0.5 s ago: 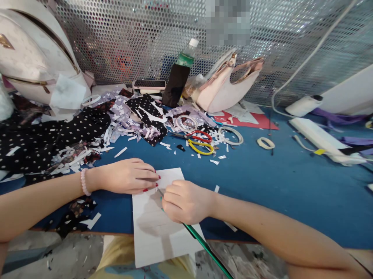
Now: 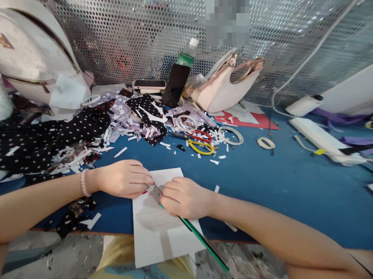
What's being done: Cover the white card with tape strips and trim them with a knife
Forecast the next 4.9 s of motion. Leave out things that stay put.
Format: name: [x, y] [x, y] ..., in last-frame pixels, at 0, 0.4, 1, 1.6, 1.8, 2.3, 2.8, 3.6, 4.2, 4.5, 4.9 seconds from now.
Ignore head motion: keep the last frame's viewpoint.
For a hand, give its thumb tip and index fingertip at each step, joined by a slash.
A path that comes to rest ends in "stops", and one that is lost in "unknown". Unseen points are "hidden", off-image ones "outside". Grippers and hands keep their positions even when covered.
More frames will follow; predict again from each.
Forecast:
green and black craft knife: [192, 228] [191, 227] [191, 227] [191, 227] [191, 227] [192, 227] [192, 227] [191, 227] [191, 225] [189, 221] [190, 220]
left hand: [146, 191]/[147, 193] [148, 180]/[152, 181] [147, 182]/[156, 182] stops
right hand: [162, 199]/[167, 204] [161, 198]/[164, 202] [162, 198]/[163, 202] [161, 199]/[163, 202] [161, 198]/[163, 202] [161, 198]/[163, 202] [162, 199]/[164, 203] [162, 196]/[164, 202] [162, 195]/[163, 201] stops

